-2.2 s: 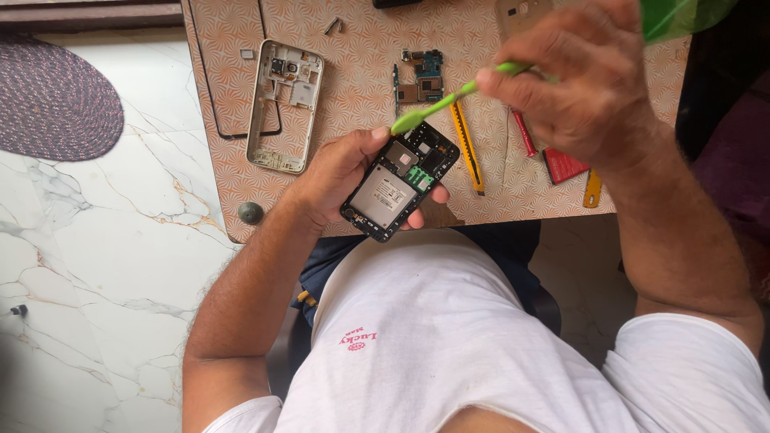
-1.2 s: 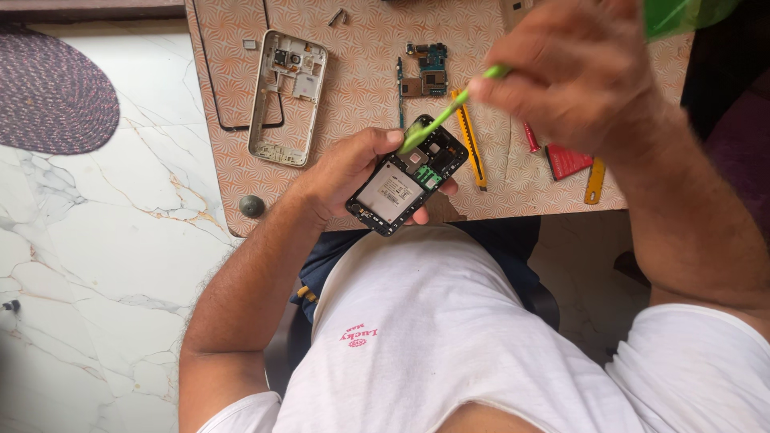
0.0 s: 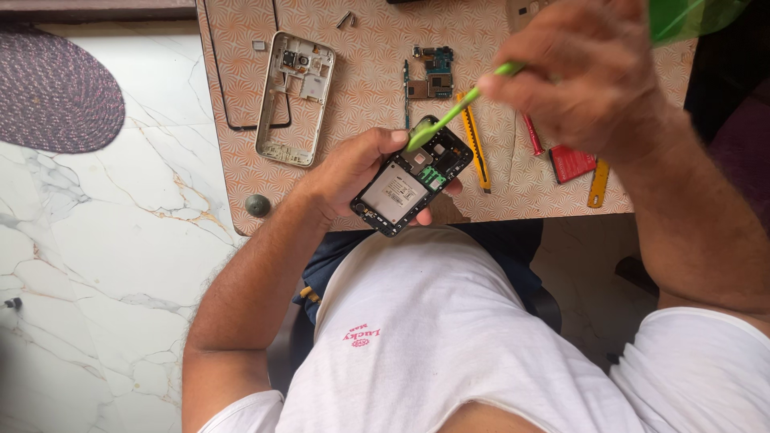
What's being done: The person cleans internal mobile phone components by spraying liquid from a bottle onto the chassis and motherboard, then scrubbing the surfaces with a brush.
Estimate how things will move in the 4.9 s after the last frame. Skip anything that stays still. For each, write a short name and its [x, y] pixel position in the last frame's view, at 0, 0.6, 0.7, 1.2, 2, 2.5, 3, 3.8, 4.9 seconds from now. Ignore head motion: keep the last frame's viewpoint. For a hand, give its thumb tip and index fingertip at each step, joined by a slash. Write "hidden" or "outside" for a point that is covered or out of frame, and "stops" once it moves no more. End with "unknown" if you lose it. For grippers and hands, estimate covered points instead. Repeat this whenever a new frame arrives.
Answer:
green toothbrush: [470, 95] [471, 92] [467, 99] [472, 90] [472, 76] [459, 86] [458, 82] [460, 73] [463, 78]
right hand: [491, 76]/[487, 83] [491, 87]/[486, 90] [488, 84]/[486, 89] [485, 77]/[478, 89] [508, 50]/[496, 66] [493, 62]/[483, 72] [494, 57]/[482, 72] [490, 40]/[476, 61] [490, 50]/[483, 65]

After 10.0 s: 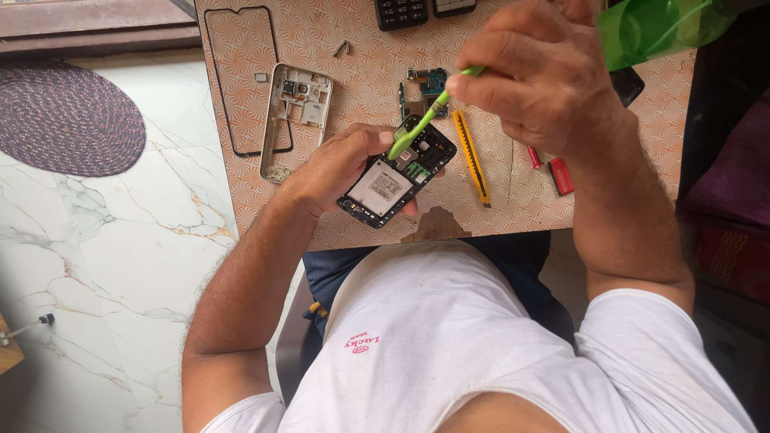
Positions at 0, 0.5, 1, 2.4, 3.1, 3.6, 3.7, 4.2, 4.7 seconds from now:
green toothbrush: [443, 97] [452, 81] [453, 85] [493, 97] [458, 91] [443, 104] [455, 85] [448, 98] [484, 92]
left hand: [389, 136]/[428, 153] [389, 136]/[428, 152] [390, 135]/[428, 151] [380, 130]/[419, 137] [385, 130]/[424, 145] [388, 132]/[421, 157] [388, 132]/[421, 157] [388, 132]/[422, 154] [381, 128]/[417, 141]
right hand: [466, 71]/[463, 82] [474, 67]/[468, 79] [486, 61]/[479, 75] [543, 76]/[515, 90] [474, 83]/[472, 88] [467, 84]/[461, 87] [476, 78]/[465, 83] [477, 75]/[472, 83] [515, 81]/[498, 89]

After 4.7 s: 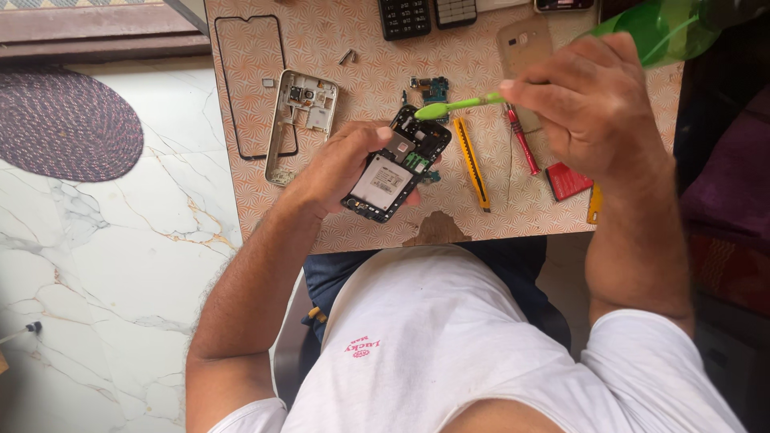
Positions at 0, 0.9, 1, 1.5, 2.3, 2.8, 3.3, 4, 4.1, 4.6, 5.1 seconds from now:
black opened phone chassis: [396, 164] [403, 164] [403, 161] [406, 157] [392, 149] stops
green toothbrush: [488, 99] [458, 103] [472, 89] [470, 94] [487, 108] [491, 107] [493, 96] [449, 112] [465, 91] [456, 85] [477, 99]
left hand: [388, 131]/[421, 145] [409, 167]/[423, 146] [407, 177]/[420, 142] [409, 180]/[422, 137] [388, 122]/[419, 127] [381, 117]/[417, 129] [374, 113]/[417, 123] [335, 101]/[417, 110] [335, 100]/[417, 112] [335, 106]/[417, 112] [329, 104]/[423, 113]
right hand: [518, 88]/[502, 96] [488, 91]/[476, 96] [487, 91]/[478, 95] [501, 86]/[490, 92] [509, 99]/[503, 106] [511, 101]/[505, 102] [515, 92]/[500, 103] [484, 87]/[471, 100] [489, 85]/[475, 98] [477, 80]/[470, 84] [510, 94]/[501, 102]

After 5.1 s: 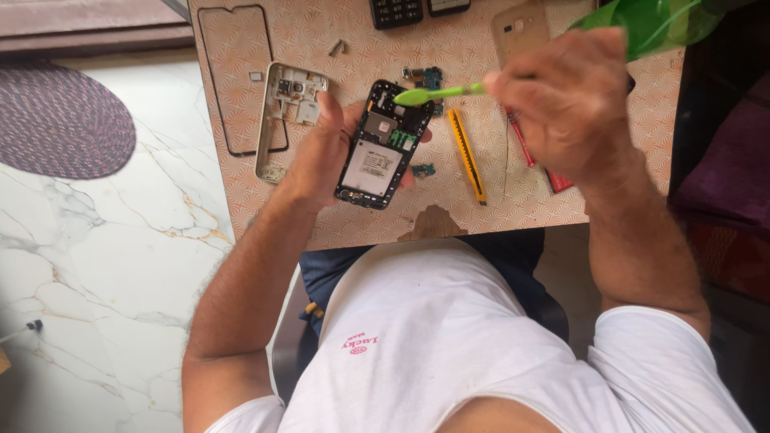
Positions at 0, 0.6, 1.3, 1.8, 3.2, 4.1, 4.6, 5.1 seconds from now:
black opened phone chassis: [385, 144] [387, 141] [383, 136] [388, 145] [394, 170] stops
green toothbrush: [472, 89] [473, 117] [439, 130] [445, 109] [449, 91] [452, 90] [452, 87] [457, 99]
left hand: [319, 96]/[417, 103] [318, 85]/[417, 106] [312, 77]/[415, 92] [333, 85]/[427, 93] [386, 135]/[426, 142] [390, 137]/[429, 140] [389, 140]/[430, 135] [390, 136]/[429, 130]
right hand: [506, 82]/[497, 92] [506, 99]/[493, 106] [475, 120]/[462, 126] [476, 88]/[464, 102] [474, 74]/[460, 83] [484, 71]/[467, 80] [492, 74]/[472, 83] [491, 76]/[474, 87]

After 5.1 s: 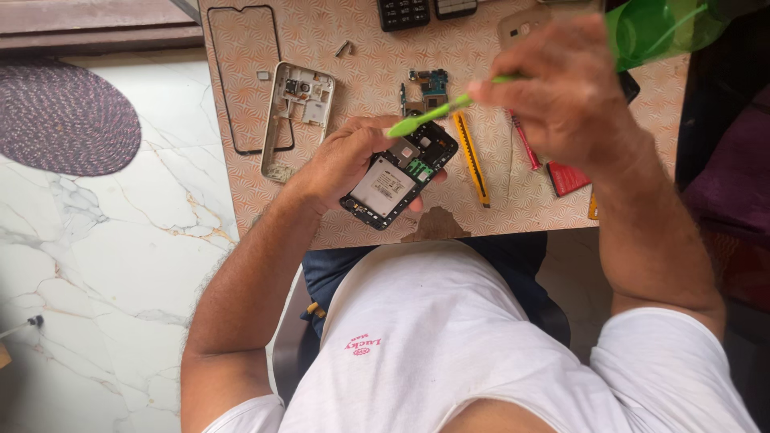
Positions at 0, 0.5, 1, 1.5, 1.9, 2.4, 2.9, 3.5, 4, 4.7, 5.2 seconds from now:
green toothbrush: [458, 103] [464, 90] [457, 105] [455, 104] [463, 90] [460, 106] [459, 101] [457, 100] [461, 94] [473, 79] [489, 98]
right hand: [492, 81]/[475, 92] [503, 78]/[477, 92] [501, 80]/[475, 93] [499, 78]/[475, 93] [497, 80]/[474, 93] [500, 81]/[476, 96] [507, 80]/[479, 95] [492, 76]/[478, 92] [501, 70]/[481, 82] [508, 69]/[491, 84] [524, 85]/[506, 99]

